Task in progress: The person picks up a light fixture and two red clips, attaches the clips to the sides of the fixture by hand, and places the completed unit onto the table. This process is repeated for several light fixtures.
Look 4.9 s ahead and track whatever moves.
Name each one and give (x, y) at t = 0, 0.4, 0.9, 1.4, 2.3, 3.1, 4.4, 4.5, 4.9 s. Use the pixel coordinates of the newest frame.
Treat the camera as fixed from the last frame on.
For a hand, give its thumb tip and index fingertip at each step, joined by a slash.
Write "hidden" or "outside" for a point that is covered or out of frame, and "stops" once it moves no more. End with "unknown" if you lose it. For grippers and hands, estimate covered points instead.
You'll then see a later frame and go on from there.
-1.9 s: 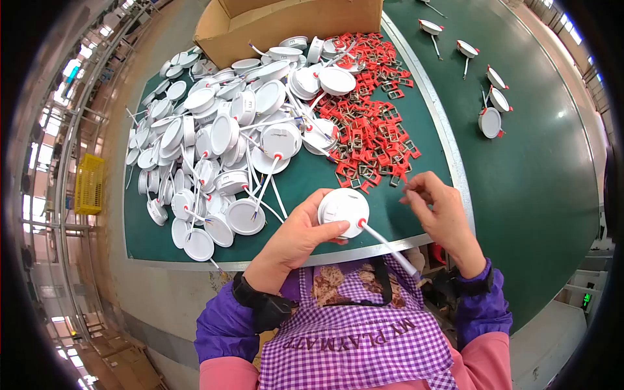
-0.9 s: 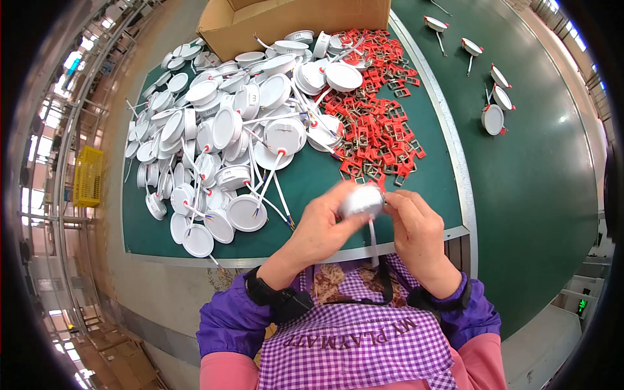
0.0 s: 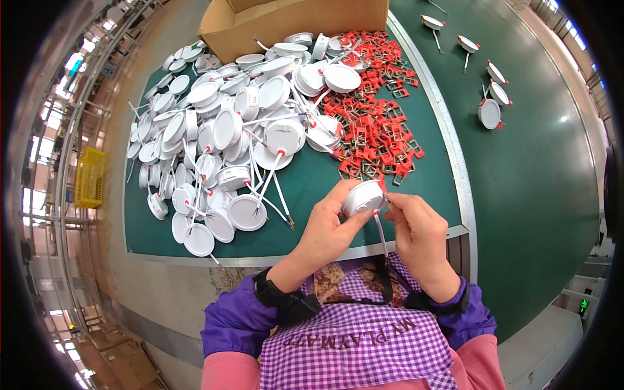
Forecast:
white round light fixture: (363, 199) (368, 203) (410, 197) (510, 153) stops
white round light fixture: (284, 136) (284, 136) (284, 136) (284, 136) (284, 136) (285, 137) (307, 149) (314, 154) (302, 172)
red spring clip: (383, 187) (389, 189) (426, 180) hidden hidden hidden hidden hidden hidden
left hand: (372, 211)/(371, 188) (371, 214)/(371, 191) (406, 223)/(409, 185) (366, 202)/(369, 191) (334, 187)/(333, 172) (285, 149)/(266, 119) (314, 175)/(287, 130) (320, 177)/(293, 130) (315, 191)/(279, 133)
right hand: (396, 212)/(392, 195) (395, 208)/(398, 186) (432, 196)/(429, 170) unknown

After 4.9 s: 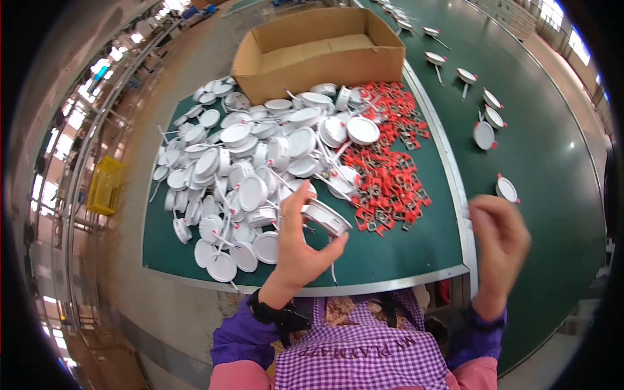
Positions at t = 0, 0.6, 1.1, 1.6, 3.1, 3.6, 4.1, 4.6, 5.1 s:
white round light fixture: (326, 217) (352, 240) (368, 246) (371, 251) (377, 257) (370, 265) (359, 266) (331, 249) (333, 241)
red spring clip: hidden (409, 218) (386, 231) (387, 240) (394, 246) (387, 253) (373, 251) (323, 229) hidden
left hand: (336, 234)/(310, 186) (365, 251)/(347, 229) (375, 254)/(369, 240) (383, 259)/(377, 245) (386, 265)/(380, 249) (378, 275)/(375, 258) (363, 275)/(363, 258) (324, 246)/(323, 224) (316, 240)/(315, 229)
right hand: (479, 213)/(478, 205) (405, 233)/(408, 229) (398, 243)/(402, 234) (397, 262)/(392, 246) (399, 263)/(395, 255) (387, 269)/(392, 244) (379, 265)/(378, 244) (384, 241)/(388, 236) (385, 194)/(386, 186)

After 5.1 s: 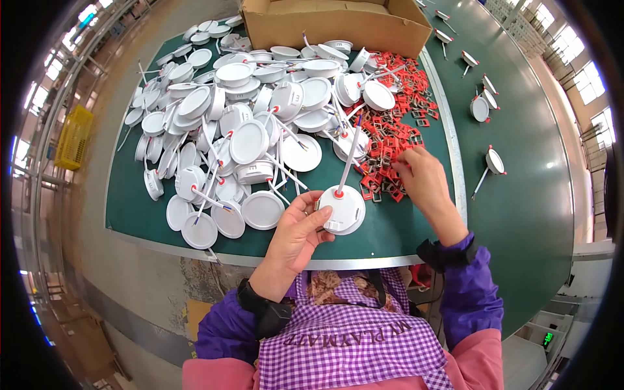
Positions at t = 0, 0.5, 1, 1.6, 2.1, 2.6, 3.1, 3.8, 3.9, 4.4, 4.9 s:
white round light fixture: (341, 209) (358, 214) (402, 215) (407, 212) (414, 219) (430, 214) (431, 230) (479, 190) (494, 193) (516, 185) (516, 185)
white round light fixture: (227, 219) (227, 219) (227, 219) (227, 219) (227, 219) (227, 219) (227, 219) (227, 219) (228, 218) (232, 211) (292, 193)
left hand: (326, 207)/(321, 193) (335, 214)/(335, 199) (356, 220)/(348, 201) (363, 225)/(356, 200) (368, 228)/(364, 209) (368, 223)/(364, 202) (375, 239)/(374, 216) (320, 218)/(317, 191) (291, 219)/(285, 197) (273, 228)/(263, 188) (287, 195)/(294, 171)
right hand: (399, 166)/(400, 158) (392, 200)/(397, 194) (397, 203)/(396, 203) (386, 217)/(390, 208) (388, 219)/(390, 206) (389, 217)/(390, 209) (393, 227)/(402, 207) (484, 186)/(484, 179) (497, 189)/(501, 183) (400, 222)/(411, 206) (404, 214)/(408, 213)

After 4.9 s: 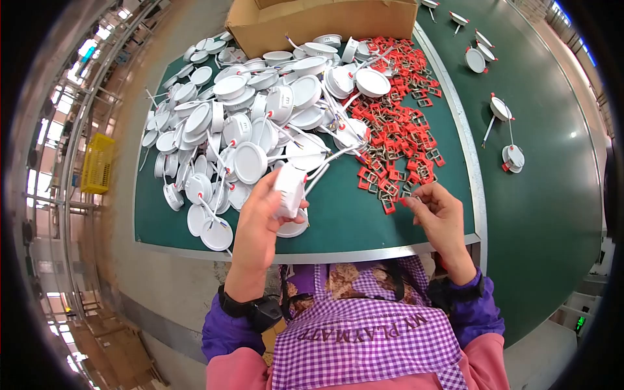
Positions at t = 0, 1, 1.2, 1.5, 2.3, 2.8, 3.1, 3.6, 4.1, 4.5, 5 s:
white round light fixture: (289, 190) (356, 186) (360, 189) (359, 191) (335, 196) (346, 206) (360, 204) (365, 203) (371, 206) (376, 202) (377, 201)
red spring clip: (407, 199) (386, 183) (384, 189) (389, 189) hidden hidden hidden hidden hidden hidden hidden
red spring clip: hidden hidden hidden hidden (385, 194) (392, 183) (388, 178) (383, 190) (388, 197) (393, 189) (392, 184)
left hand: (275, 193)/(286, 169) (367, 197)/(357, 178) (370, 199)/(363, 181) (367, 203)/(360, 183) (329, 200)/(324, 174) (338, 196)/(339, 185) (363, 198)/(360, 186) (378, 203)/(370, 188) (385, 209)/(376, 193) (391, 205)/(383, 185) (391, 201)/(381, 184)
right hand: (408, 200)/(413, 198) (382, 200)/(386, 192) (384, 197)/(387, 191) (385, 198)/(388, 186) (391, 213)/(386, 195) (397, 190)/(399, 183) (395, 186)/(399, 181) (399, 208)/(394, 194) (399, 214)/(394, 200) (398, 208)/(400, 195) (400, 208)/(400, 192)

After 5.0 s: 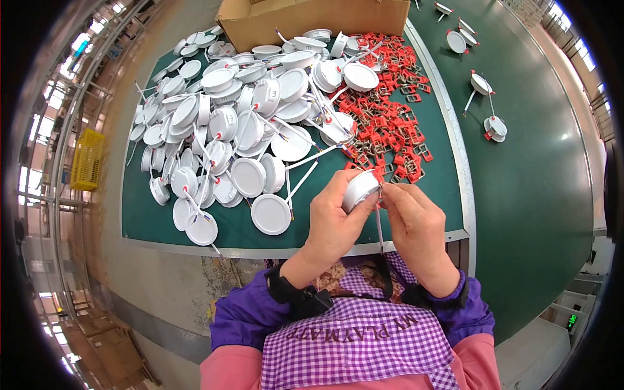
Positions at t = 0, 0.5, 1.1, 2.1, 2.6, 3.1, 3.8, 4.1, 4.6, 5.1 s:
white round light fixture: (362, 191) (358, 187) (380, 188) (512, 126) stops
white round light fixture: (270, 214) (270, 214) (270, 214) (254, 199) (327, 180) (333, 176) (336, 184) (321, 201) (314, 212) (306, 201)
red spring clip: (378, 176) (382, 170) (401, 163) hidden hidden hidden hidden hidden hidden hidden
red spring clip: hidden hidden hidden (371, 199) (369, 186) (360, 186) (362, 187) (345, 202) hidden hidden
left hand: (377, 194)/(367, 176) (376, 194)/(366, 170) (379, 207)/(371, 175) (229, 198)/(249, 174) (326, 186)/(326, 166) (341, 187)/(330, 171) (342, 194)/(332, 181) (321, 211)/(315, 192) (312, 224)/(308, 200) (294, 201)/(297, 181)
right hand: (386, 201)/(386, 184) (392, 193)/(391, 177) (414, 183)/(409, 162) (373, 211)/(378, 195) (371, 187)/(372, 180) (362, 191)/(363, 183) (360, 193)/(364, 184) (341, 215)/(350, 196) (349, 219)/(355, 205) (380, 211)/(383, 209)

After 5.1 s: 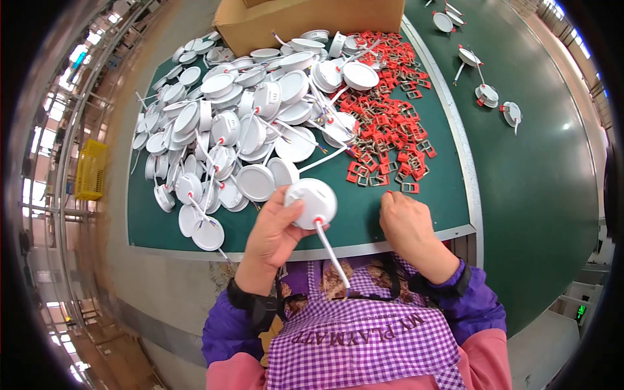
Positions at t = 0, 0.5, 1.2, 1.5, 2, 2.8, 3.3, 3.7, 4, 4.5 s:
white round light fixture: (311, 203) (342, 198) (344, 198) (348, 198) (474, 130) (495, 102) stops
white round light fixture: (284, 173) (284, 173) (284, 173) (284, 173) (284, 173) (294, 176) (346, 190) (349, 191) (352, 194) (355, 200)
red spring clip: hidden (369, 185) (373, 185) (389, 182) hidden hidden hidden hidden hidden hidden
red spring clip: hidden hidden hidden hidden (410, 186) (403, 180) (365, 174) (366, 176) (369, 180) (373, 186)
left hand: (299, 203)/(301, 182) (352, 206)/(346, 182) (358, 210)/(355, 186) (370, 206)/(368, 187) (315, 184)/(297, 147) (281, 190)/(268, 154) (351, 195)/(347, 181) (359, 197)/(353, 178) (363, 203)/(359, 181) (364, 211)/(362, 188)
right hand: (386, 210)/(389, 207) (376, 201)/(377, 190) (381, 200)/(382, 193) (390, 200)/(392, 169) (488, 134)/(489, 127) (406, 198)/(406, 184) (379, 182)/(383, 173) (380, 197)/(378, 185) (379, 198)/(378, 189) (378, 203)/(379, 199)

